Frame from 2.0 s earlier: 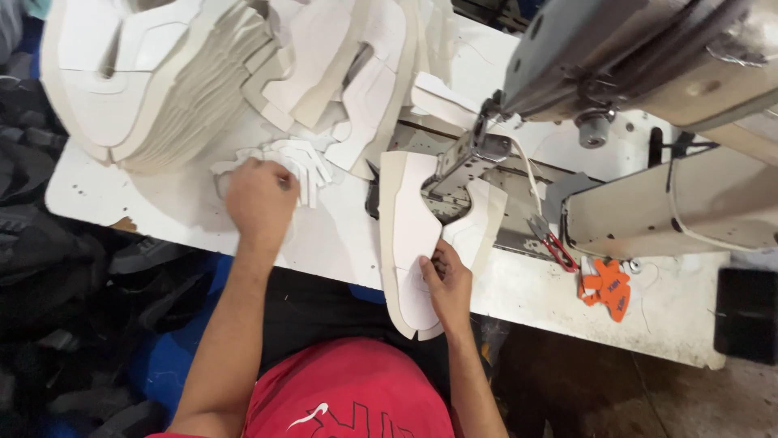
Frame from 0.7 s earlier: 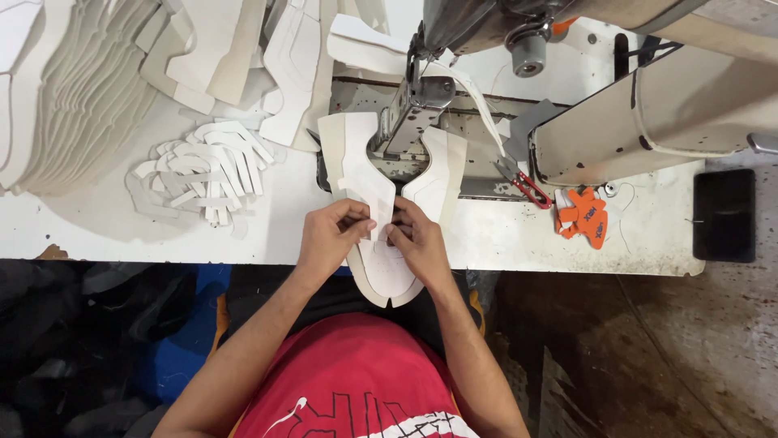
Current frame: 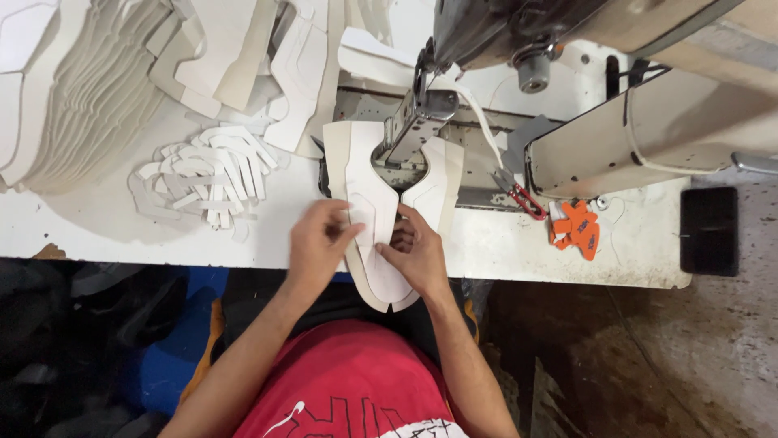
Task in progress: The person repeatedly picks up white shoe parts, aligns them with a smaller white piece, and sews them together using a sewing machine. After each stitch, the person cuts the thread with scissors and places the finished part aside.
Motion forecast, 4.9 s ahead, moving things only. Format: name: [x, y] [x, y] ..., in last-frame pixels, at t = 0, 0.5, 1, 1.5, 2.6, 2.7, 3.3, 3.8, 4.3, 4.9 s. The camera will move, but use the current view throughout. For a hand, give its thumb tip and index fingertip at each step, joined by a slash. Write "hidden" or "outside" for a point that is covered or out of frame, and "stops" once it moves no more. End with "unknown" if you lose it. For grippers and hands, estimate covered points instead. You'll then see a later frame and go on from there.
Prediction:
white shoe upper with beige border: [387, 219] [380, 217] [388, 213] [384, 174] [386, 130] [387, 129] [382, 150] [424, 136] [428, 143] [428, 143]
white shoe upper with beige border: [379, 61] [379, 61] [379, 61] [379, 61] [379, 61] [379, 61] [379, 61] [379, 61] [342, 39] outside
small curved white strip: [368, 217] [372, 224] [382, 226] [394, 174] [403, 106] [404, 107] [395, 112] [421, 104] [428, 112] [428, 112]
black scissors: hidden [312, 152] [312, 152] [312, 152] [312, 152] [312, 152] [312, 152] [312, 152] [368, 193] [374, 186]
left hand: [362, 232]/[354, 215] [364, 216]/[365, 205] [371, 213]/[372, 196] [415, 153]/[409, 108] [416, 92]/[425, 58] [423, 106]/[415, 50] [421, 87]/[411, 62] [420, 112]/[400, 77] [340, 53]/[336, 54] [310, 67]/[273, 53]
right hand: [378, 247]/[393, 206] [377, 265]/[397, 220] [382, 267]/[404, 229] [406, 185]/[394, 182] [418, 112]/[403, 113] [421, 119]/[412, 119] [439, 100]/[414, 127] [503, 189]/[508, 194] [388, 237]/[389, 224] [361, 226]/[376, 221]

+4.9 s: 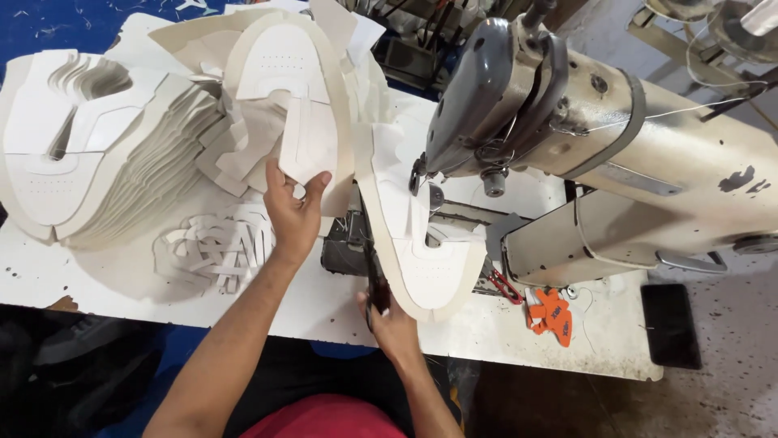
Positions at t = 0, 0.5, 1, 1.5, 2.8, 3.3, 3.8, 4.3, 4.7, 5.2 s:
white shoe upper with beige border: [417, 231] [417, 231] [419, 235] [422, 225] [364, 189] [395, 189] [412, 220] [420, 197] [422, 194] [419, 186]
white shoe upper with beige border: [289, 103] [269, 97] [260, 82] stops
small curved white strip: [417, 209] [417, 209] [417, 216] [407, 211] [373, 175] [387, 200] [399, 222] [411, 206] [416, 206] hidden
black scissors: [372, 262] [367, 253] [389, 270] stops
left hand: [328, 172]/[302, 162] [310, 141]/[276, 113] [419, 205]/[378, 155] [409, 207]/[397, 185] [390, 233]/[375, 195] [370, 170]/[364, 149] [400, 241]/[397, 217] [414, 206]/[410, 185] [419, 206]/[406, 179] [406, 213]/[399, 184]
right hand: [358, 295]/[371, 292] [358, 282]/[368, 278] [505, 276]/[506, 244] [448, 266]/[474, 237] [613, 263]/[654, 244] [607, 262]/[675, 240] [428, 259]/[424, 254] [443, 223]/[437, 222] [436, 219]/[428, 221] [425, 208]/[446, 178]

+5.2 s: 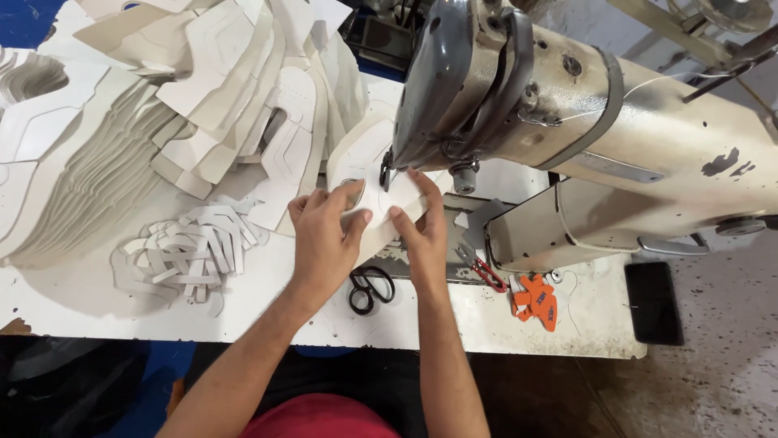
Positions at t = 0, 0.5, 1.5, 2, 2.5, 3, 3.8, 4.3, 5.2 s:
white shoe upper with beige border: [379, 189] [385, 191] [324, 186] stops
white shoe upper with beige border: [49, 128] [49, 128] outside [353, 299] [345, 297] [355, 298] [359, 301] [357, 296] [341, 290]
left hand: [371, 216]/[361, 185] [367, 162]/[377, 153] outside [330, 315]/[329, 289] [172, 267]/[171, 259] [243, 244]/[223, 244] [349, 306]/[345, 297] [351, 303]/[347, 296] [339, 291]/[332, 274]
right hand: [393, 208]/[415, 175] [400, 214]/[420, 187] [381, 303]/[383, 287] [430, 335]/[457, 311] [358, 313]/[366, 286] [365, 304]/[375, 285] [365, 308]/[368, 282] [362, 316]/[366, 281] [347, 332]/[364, 288]

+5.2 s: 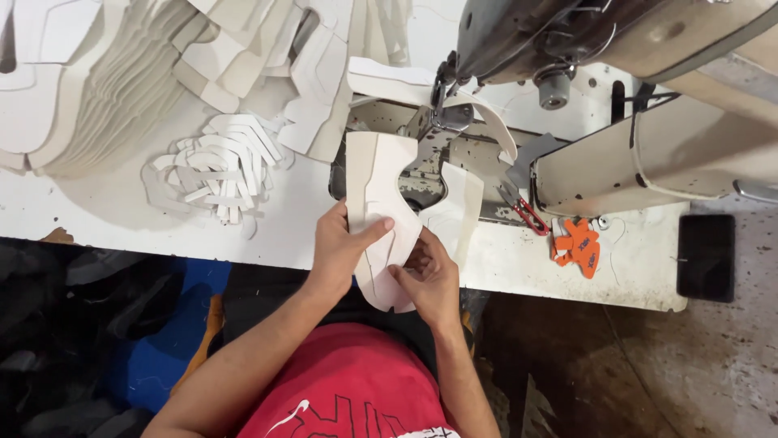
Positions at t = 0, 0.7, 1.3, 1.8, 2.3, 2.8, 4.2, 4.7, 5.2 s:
white shoe upper with beige border: [395, 83] [395, 83] [395, 83] [395, 83] [395, 83] [395, 83] [379, 6] [370, 45] outside
white shoe upper with beige border: [399, 221] [441, 204] [416, 170] [419, 145] [409, 146] [407, 162] [443, 166] stops
small curved white strip: [395, 231] [429, 221] [426, 159] [428, 125] [425, 120] [433, 136] [448, 136] stops
black scissors: [356, 166] [356, 166] [356, 166] [356, 166] [356, 166] [356, 166] [387, 251] [405, 256] [381, 178]
left hand: [390, 224]/[380, 207] [423, 219]/[415, 196] [444, 150]/[460, 107] [441, 114]/[454, 92] [440, 112]/[438, 67] [445, 124]/[432, 95] [373, 44]/[351, 45] [387, 57]/[385, 50] [335, 79]/[317, 58]
right hand: [391, 269]/[411, 225] [428, 260]/[436, 234] [437, 173]/[422, 176] [431, 140]/[418, 152] [441, 132]/[430, 141] [456, 128]/[441, 147] [397, 256]/[400, 234] [392, 258]/[395, 262] [363, 210]/[379, 218]

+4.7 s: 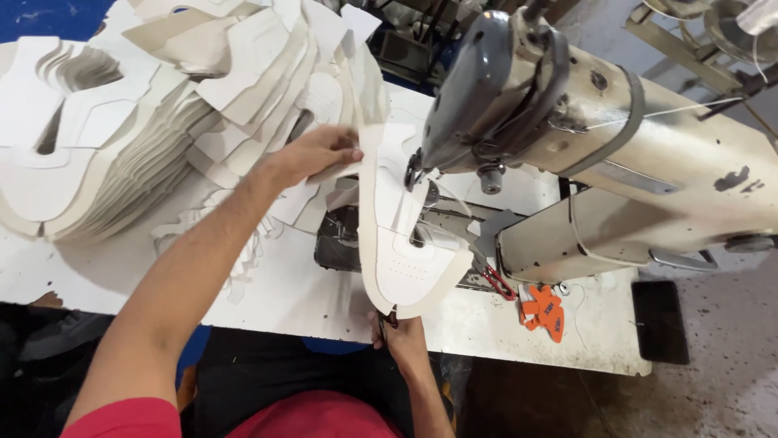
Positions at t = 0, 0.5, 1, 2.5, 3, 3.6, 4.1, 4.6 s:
white shoe upper with beige border: [346, 140] [308, 93] [290, 67] [276, 62] stops
white shoe upper with beige border: [407, 231] [407, 231] [407, 231] [426, 209] [372, 180] [396, 193] [417, 213] [411, 193]
small curved white strip: [407, 207] [407, 207] [407, 207] [416, 185] [379, 160] [394, 194] [406, 218] [406, 198]
black scissors: [382, 310] [358, 242] [365, 269] [391, 273] stops
left hand: [360, 147]/[359, 141] [319, 166]/[304, 151] [333, 124]/[299, 72] [406, 191]/[397, 148] [396, 227]/[382, 185] [376, 187]/[378, 170] [407, 235]/[398, 206] [402, 200]/[398, 178]
right hand: [370, 313]/[373, 317] [343, 270]/[358, 276] [364, 296]/[375, 286] [445, 235]/[472, 198] [625, 242]/[672, 230] [602, 259]/[665, 247] [439, 248]/[431, 243] [436, 220]/[427, 219]

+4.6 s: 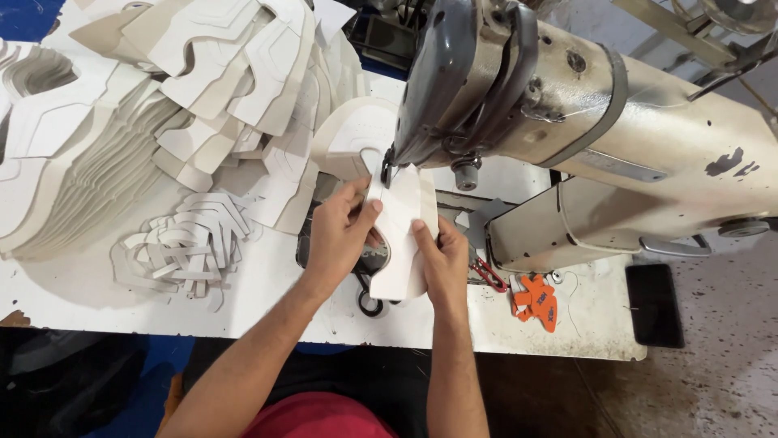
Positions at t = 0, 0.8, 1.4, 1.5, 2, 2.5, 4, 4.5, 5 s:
white shoe upper with beige border: [389, 195] [396, 189] [386, 186] [394, 183] [376, 169] [334, 177] stops
white shoe upper with beige border: hidden [55, 127] [55, 127] [55, 127] [55, 127] outside [344, 284] [341, 278] [349, 287]
small curved white strip: hidden hidden hidden hidden hidden hidden hidden [234, 252] [341, 285]
left hand: [378, 203]/[374, 179] [382, 224]/[369, 192] [379, 184]/[378, 165] [382, 174]/[384, 161] [334, 157]/[328, 126] [1, 155]/outside [222, 235]/[197, 228] [252, 262]/[248, 255] [342, 301]/[336, 294]
right hand: [417, 222]/[409, 221] [406, 217]/[415, 215] [407, 196]/[424, 173] [410, 196]/[427, 174] [428, 195]/[437, 174] [433, 236]/[460, 205] [363, 297]/[370, 276] [360, 300]/[360, 279] [362, 299]/[358, 281]

